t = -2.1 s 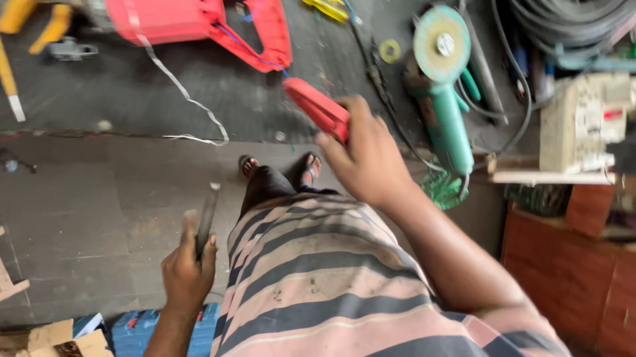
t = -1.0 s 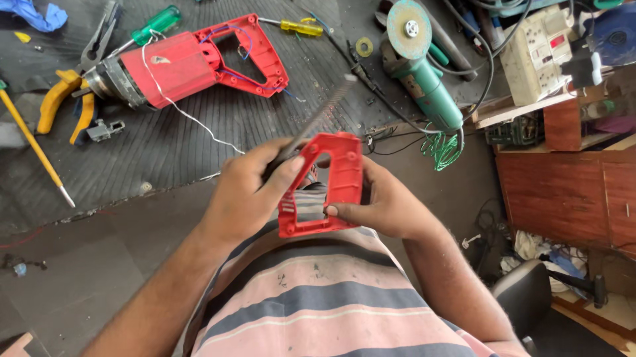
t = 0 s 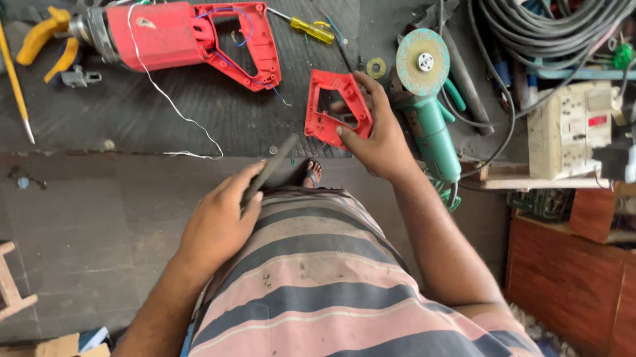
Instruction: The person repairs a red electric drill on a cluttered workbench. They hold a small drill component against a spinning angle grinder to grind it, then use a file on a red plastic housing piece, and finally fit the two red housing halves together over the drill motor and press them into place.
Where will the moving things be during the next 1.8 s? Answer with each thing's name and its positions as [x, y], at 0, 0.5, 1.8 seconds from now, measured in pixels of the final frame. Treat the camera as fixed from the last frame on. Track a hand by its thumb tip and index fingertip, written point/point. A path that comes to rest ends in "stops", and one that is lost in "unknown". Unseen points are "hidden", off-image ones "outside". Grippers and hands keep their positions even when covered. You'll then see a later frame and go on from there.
red plastic handle cover: [336, 109] [343, 130] [326, 96]
flat metal file: [268, 171] [302, 156] [307, 124]
left hand: [261, 196]/[259, 159] [287, 196]/[290, 161] [316, 149]/[310, 98]
right hand: [338, 135]/[359, 80] [328, 118]/[350, 85] [264, 58]/[281, 23]

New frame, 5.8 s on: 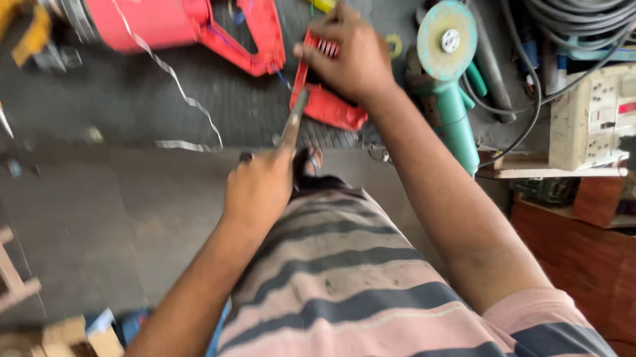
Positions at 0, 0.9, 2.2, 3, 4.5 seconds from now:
red plastic handle cover: [326, 84] [327, 72] [329, 94] [270, 117] [303, 98]
flat metal file: [292, 127] [63, 97] stops
left hand: [291, 152]/[296, 102] [81, 79]/[86, 47] [338, 145]/[327, 76] [208, 97]/[271, 117] [293, 141]/[289, 101]
right hand: [271, 33]/[290, 4] [315, 76]/[319, 67] [343, 100]/[339, 91] [338, 52]/[315, 18] [315, 106]/[306, 91]

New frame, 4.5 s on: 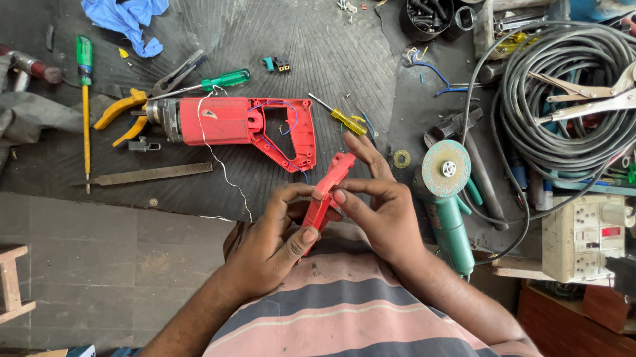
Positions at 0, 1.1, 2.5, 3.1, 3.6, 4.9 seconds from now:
red plastic handle cover: [326, 193] [284, 192] [200, 154] [213, 154] [218, 161] [185, 124]
teal and black trigger switch: [276, 64] [276, 64] [276, 64] [276, 64] [276, 64] [314, 128]
left hand: [314, 232]/[314, 192] [289, 243]/[262, 185] [256, 209]/[208, 160] [240, 218]/[216, 160] [235, 226]/[219, 169] [217, 199]/[196, 140]
right hand: [335, 199]/[330, 186] [356, 172]/[361, 164] [319, 181]/[309, 167] [306, 177]/[308, 165] [298, 143]/[303, 138] [322, 146]/[320, 117]

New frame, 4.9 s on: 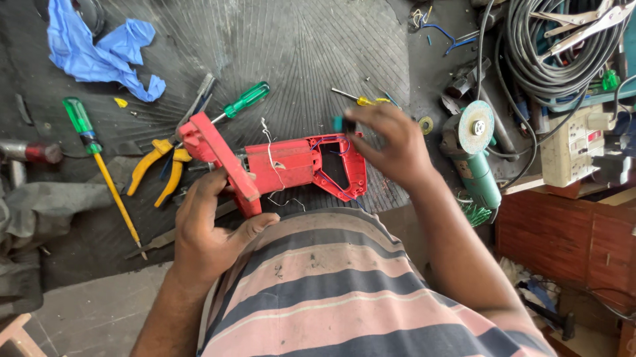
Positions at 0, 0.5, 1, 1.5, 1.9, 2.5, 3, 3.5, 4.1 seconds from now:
red plastic handle cover: [219, 161] [250, 130] [246, 132] [250, 136] [252, 133] [259, 113] [285, 110] [297, 111] [302, 113]
teal and black trigger switch: [345, 124] [347, 145] [346, 141] [343, 142] [344, 141] [342, 143] [344, 145] [348, 148] [354, 151]
left hand: [278, 222]/[236, 173] [301, 183]/[262, 131] [308, 174]/[262, 111] [308, 175]/[263, 114] [306, 172]/[261, 112] [307, 147]/[265, 107] [321, 163]/[286, 118] [318, 171]/[297, 119] [318, 175]/[302, 122]
right hand: [348, 135]/[344, 109] [355, 156]/[349, 136] [354, 152]/[347, 132] [354, 151]/[347, 133] [350, 152]/[344, 132] [351, 155]/[343, 136] [355, 159]/[347, 141] [361, 163]/[350, 142] [358, 164]/[355, 147]

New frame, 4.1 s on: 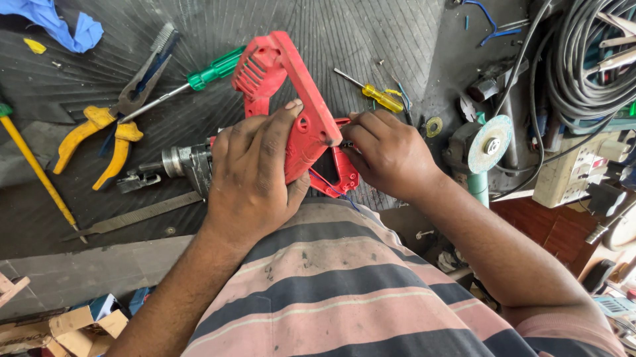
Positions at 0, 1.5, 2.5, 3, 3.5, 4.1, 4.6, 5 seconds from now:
red plastic handle cover: [290, 99] [284, 102] [247, 78] [237, 59] [224, 66] stops
teal and black trigger switch: [346, 145] [345, 145] [337, 140] [337, 140] [336, 140] [334, 140] [321, 135] [320, 132]
left hand: [301, 165]/[289, 106] [300, 171]/[286, 110] [300, 149]/[249, 78] [306, 137]/[289, 103] [331, 140]/[337, 114] [326, 138]/[333, 114] [305, 142]/[313, 120] [307, 141]/[312, 119]
right hand: [348, 153]/[349, 134] [351, 156]/[347, 133] [342, 157]/[362, 119] [326, 151]/[326, 128] [316, 140]/[315, 113] [314, 138]/[305, 113] [309, 143]/[303, 120] [310, 142]/[304, 118]

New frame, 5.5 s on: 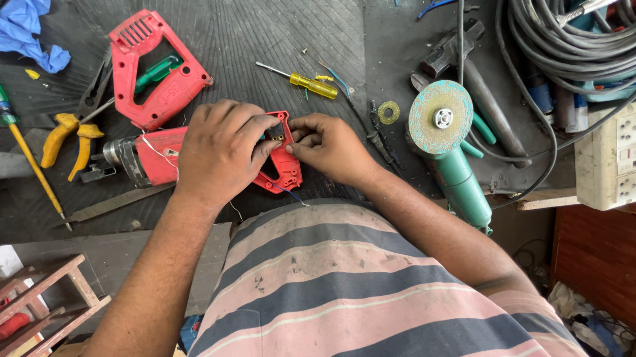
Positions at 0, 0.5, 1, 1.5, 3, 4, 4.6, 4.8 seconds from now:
red plastic handle cover: [159, 69] [159, 69] [159, 69] [159, 69] [159, 69] hidden [344, 143] [348, 144]
red electric drill body: [172, 155] [172, 155] [172, 155] [172, 155] [166, 178] [177, 160] stops
teal and black trigger switch: [274, 133] [274, 132] [275, 132] [275, 132] [283, 182] [275, 135] stops
left hand: [273, 145]/[271, 121] [272, 144]/[271, 120] [274, 141]/[270, 120] [274, 142]/[275, 121] [261, 192]/[254, 143] unknown
right hand: [282, 146]/[280, 126] [282, 147]/[278, 126] [284, 150]/[279, 130] [275, 126]/[282, 131] [291, 187]/[283, 150] [303, 134]/[311, 98] [354, 119]/[351, 83] [360, 129]/[361, 89]

